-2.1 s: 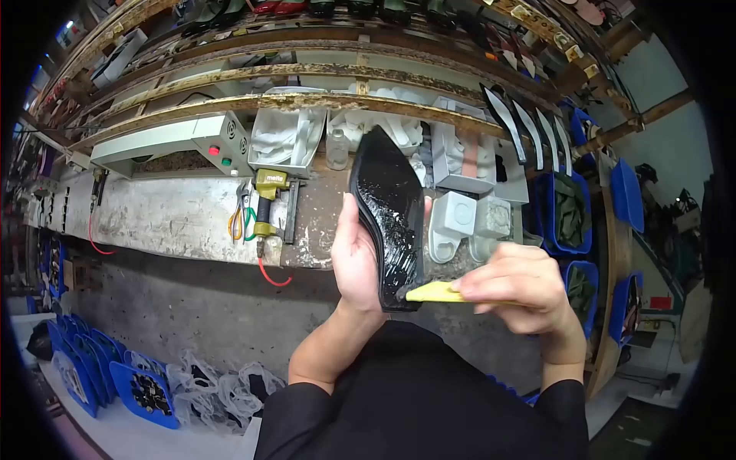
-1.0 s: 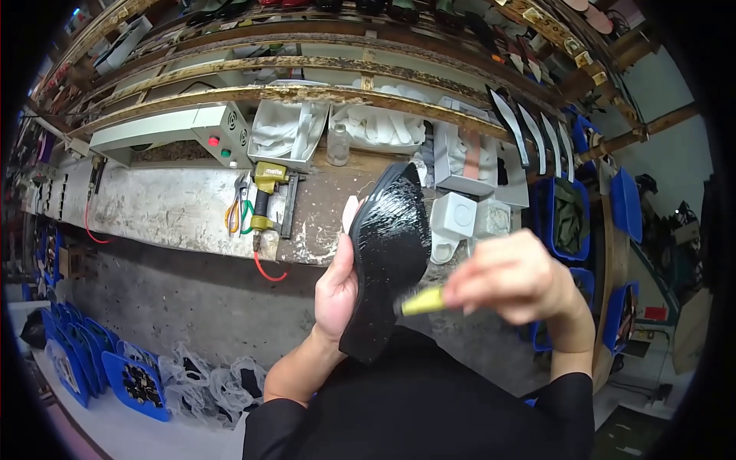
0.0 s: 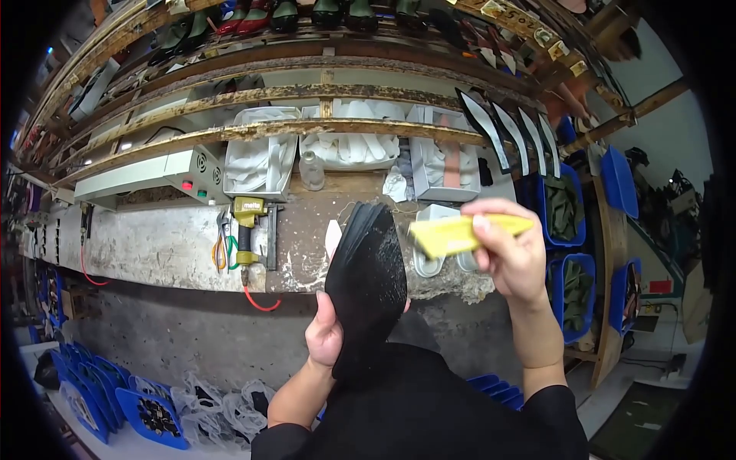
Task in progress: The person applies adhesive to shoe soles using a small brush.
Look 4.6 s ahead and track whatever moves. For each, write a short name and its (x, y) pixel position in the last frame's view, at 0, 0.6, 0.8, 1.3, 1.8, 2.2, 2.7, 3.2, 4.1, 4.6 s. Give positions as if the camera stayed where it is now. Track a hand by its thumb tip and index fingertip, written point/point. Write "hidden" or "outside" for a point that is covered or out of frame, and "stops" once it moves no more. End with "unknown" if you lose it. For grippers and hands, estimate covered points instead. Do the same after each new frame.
yellow glue brush: (460, 233) (504, 174) (516, 186) (393, 240) (389, 246) (378, 246) (404, 251) (393, 216) (362, 231) (500, 209)
stack of black soles: (363, 285) (408, 244) (418, 236) (339, 193) (274, 198) (305, 239) (318, 249) (330, 233) (321, 217) (367, 156)
black pointed sole: (369, 285) (415, 244) (426, 236) (353, 191) (284, 195) (308, 238) (323, 248) (354, 231) (346, 218) (391, 162)
white sole insert: hidden hidden hidden hidden hidden (357, 244) (377, 241) (356, 227) (348, 210) (394, 159)
left hand: (309, 292)/(357, 260) (358, 257)/(395, 230) (364, 247)/(405, 216) (278, 217)/(328, 159) (226, 226)/(255, 179) (286, 250)/(304, 224) (313, 262)/(321, 238) (369, 270)/(352, 221) (317, 227)/(342, 191) (352, 154)/(380, 130)
right hand: (470, 236)/(456, 224) (515, 171)/(503, 161) (526, 189)/(518, 173) (436, 265)/(422, 255) (413, 242)/(400, 232) (382, 243)/(379, 240) (411, 245)/(404, 241) (403, 208)/(394, 201) (398, 239)/(382, 229) (487, 186)/(469, 175)

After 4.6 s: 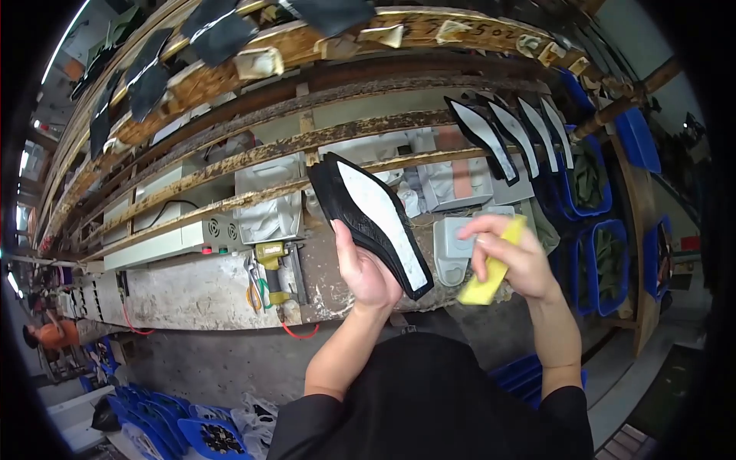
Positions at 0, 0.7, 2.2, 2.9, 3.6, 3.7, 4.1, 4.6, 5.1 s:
yellow glue brush: (491, 267) (482, 203) (486, 167) (470, 266) (478, 306) (483, 317) (476, 277) (458, 274) (472, 303)
stack of black soles: (351, 224) (403, 164) (390, 148) (371, 231) (427, 276) (427, 285) (402, 314) (397, 327) (451, 304)
black pointed sole: (377, 221) (426, 167) (443, 142) stops
black pointed sole: hidden hidden (391, 149) (374, 231) (430, 276) (429, 285) (402, 314) (398, 327) (453, 304)
white sole insert: (379, 219) (428, 164) (444, 139) stops
left hand: (335, 226)/(359, 190) (403, 168)/(407, 146) (405, 154)/(397, 124) (335, 209)/(343, 181) (398, 285)/(395, 242) (398, 287)/(389, 250) (376, 314)/(377, 286) (407, 346)/(385, 303) (451, 339)/(440, 282)
right hand: (475, 245)/(457, 229) (455, 214)/(466, 204) (459, 181)/(482, 175) (433, 273)/(450, 248) (451, 331)/(475, 319) (459, 331)/(479, 322) (476, 271)/(475, 271) (460, 275)/(459, 271) (480, 308)/(475, 299)

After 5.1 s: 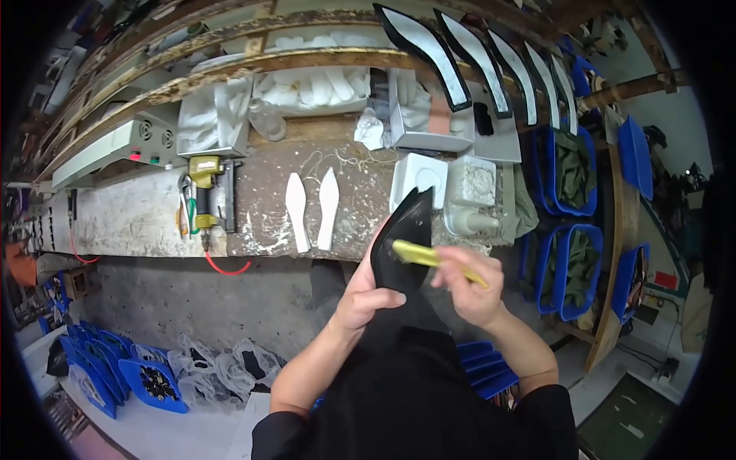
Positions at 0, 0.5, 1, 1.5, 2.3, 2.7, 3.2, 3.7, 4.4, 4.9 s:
yellow glue brush: (431, 258) (407, 278) (420, 275) (448, 290) (455, 242) (354, 351) (394, 326) (373, 376) (325, 355) (184, 399)
stack of black soles: (401, 255) (372, 274) (357, 311) (363, 320) (377, 310) (364, 291) (344, 282) (325, 270) (268, 242) (149, 257)
black pointed sole: (404, 255) (376, 274) (363, 313) (367, 319) (380, 310) (371, 290) (351, 280) (333, 269) (271, 241) (150, 256)
left hand: (393, 304)/(392, 222) (368, 349)/(363, 237) (350, 384)/(342, 259) (352, 394)/(356, 267) (374, 376)/(357, 252) (367, 358)/(340, 238) (369, 357)/(332, 242) (237, 298)/(285, 203) (207, 225)/(234, 167) (118, 237)/(133, 189)
right hand: (441, 268)/(436, 253) (443, 296)/(435, 289) (459, 289)/(454, 282) (470, 282)/(453, 265) (491, 221)/(471, 203) (407, 357)/(390, 366) (410, 322)/(393, 323) (426, 363)/(403, 372) (355, 416)/(339, 408) (208, 427)/(198, 422)

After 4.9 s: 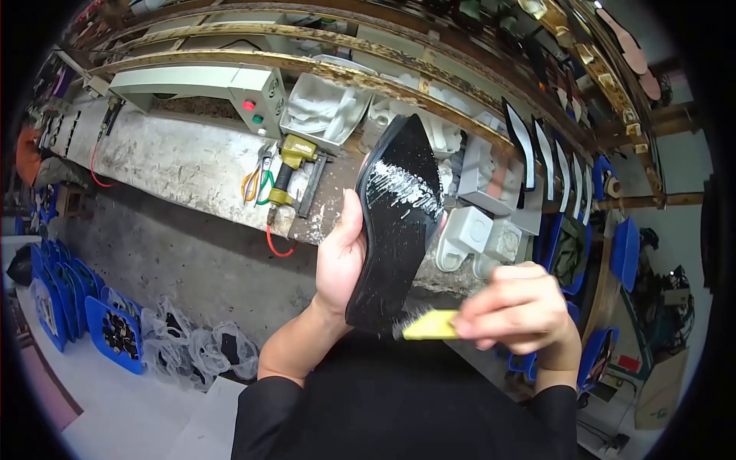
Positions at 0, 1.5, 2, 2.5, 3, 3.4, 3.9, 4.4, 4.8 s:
yellow glue brush: (435, 325) (439, 239) (417, 228) (467, 212) (524, 213) (466, 234) (516, 225) (542, 200) (540, 158)
stack of black soles: (394, 221) (363, 218) (373, 220) (411, 204) (448, 227) (426, 201) (414, 140) (466, 125) (476, 160)
black pointed sole: (398, 221) (365, 219) (374, 220) (430, 209) (475, 233) (445, 210) (429, 150) (481, 140) (497, 173)
white sole insert: (396, 228) (396, 228) (399, 225) (430, 213) (468, 244) (447, 209) (432, 149) (483, 140) (497, 178)
left hand: (347, 190)/(403, 168) (329, 205)/(365, 194) (350, 208)/(376, 206) (418, 228)/(423, 195) (455, 288)/(469, 225) (414, 193)/(443, 180) (392, 124)/(425, 107) (455, 131)/(478, 115) (465, 163)/(492, 157)
right hand: (469, 335)/(461, 334) (441, 239)/(440, 231) (419, 228)/(419, 224) (477, 215)/(471, 204) (538, 199)/(534, 189) (488, 245)/(485, 236) (518, 209)/(504, 198) (521, 182)/(522, 171) (537, 165)/(541, 149)

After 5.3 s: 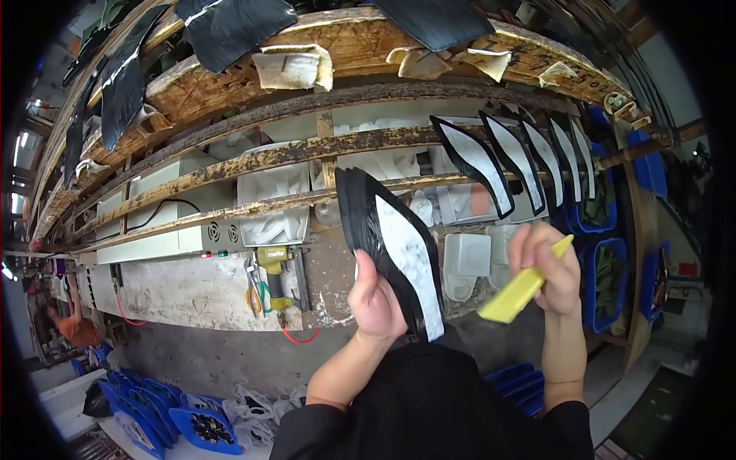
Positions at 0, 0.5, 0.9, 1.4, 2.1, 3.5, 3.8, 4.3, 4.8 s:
yellow glue brush: (521, 284) (476, 246) (472, 213) (442, 332) (489, 361) (470, 294) (477, 296) (483, 301) (510, 361)
stack of black soles: (370, 244) (377, 185) (376, 169) (361, 274) (450, 321) (394, 352) (397, 349) (401, 353) (469, 348)
black pointed sole: (404, 253) (413, 196) (429, 173) (431, 163) stops
white sole insert: (408, 255) (418, 195) (432, 171) (431, 161) stops
left hand: (360, 253)/(392, 219) (364, 189)/(376, 161) (361, 149)/(359, 132) (312, 257)/(344, 218) (420, 323)/(413, 280) (405, 371)/(379, 327) (405, 368)/(384, 326) (405, 369)/(389, 329) (465, 382)/(468, 311)
right hand: (519, 261)/(510, 238) (444, 259)/(458, 236) (460, 218)/(477, 204) (426, 339)/(431, 318) (464, 376)/(468, 347) (477, 292)/(473, 289) (481, 295)/(476, 291) (489, 296)/(483, 292) (527, 370)/(527, 370)

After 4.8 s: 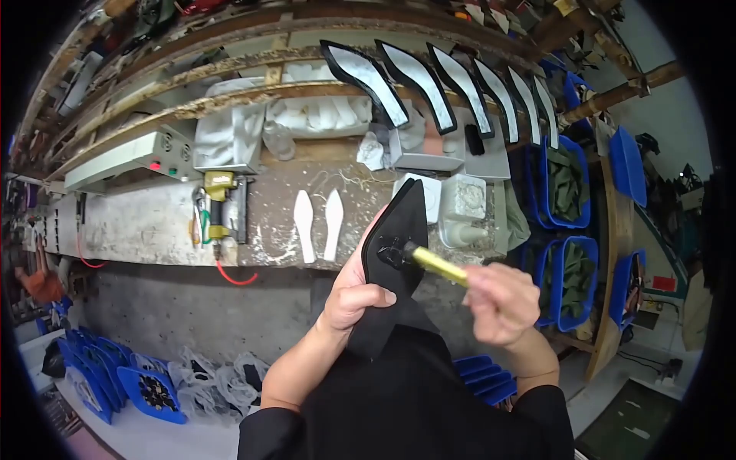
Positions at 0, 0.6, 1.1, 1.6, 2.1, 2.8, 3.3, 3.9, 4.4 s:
yellow glue brush: (439, 264) (262, 255) (278, 231) (288, 248) (299, 281) (239, 264) (228, 285) (200, 327) (157, 286)
stack of black soles: (391, 259) (249, 272) (221, 278) (230, 285) (229, 265) (241, 272) (220, 246) (188, 218) (183, 230)
left hand: (384, 304)/(394, 216) (234, 335)/(260, 211) (207, 349)/(227, 225) (211, 348)/(240, 240) (219, 336)/(230, 231) (228, 323)/(246, 225) (185, 250)/(223, 200) (160, 222)/(170, 181) (152, 220)/(178, 177)
right hand: (467, 289)/(464, 277) (307, 303)/(261, 290) (312, 263)/(271, 232) (353, 221)/(341, 196) (354, 287)/(344, 263) (270, 290)/(235, 276) (257, 317)/(226, 306) (236, 362)/(202, 350) (169, 315)/(158, 308)

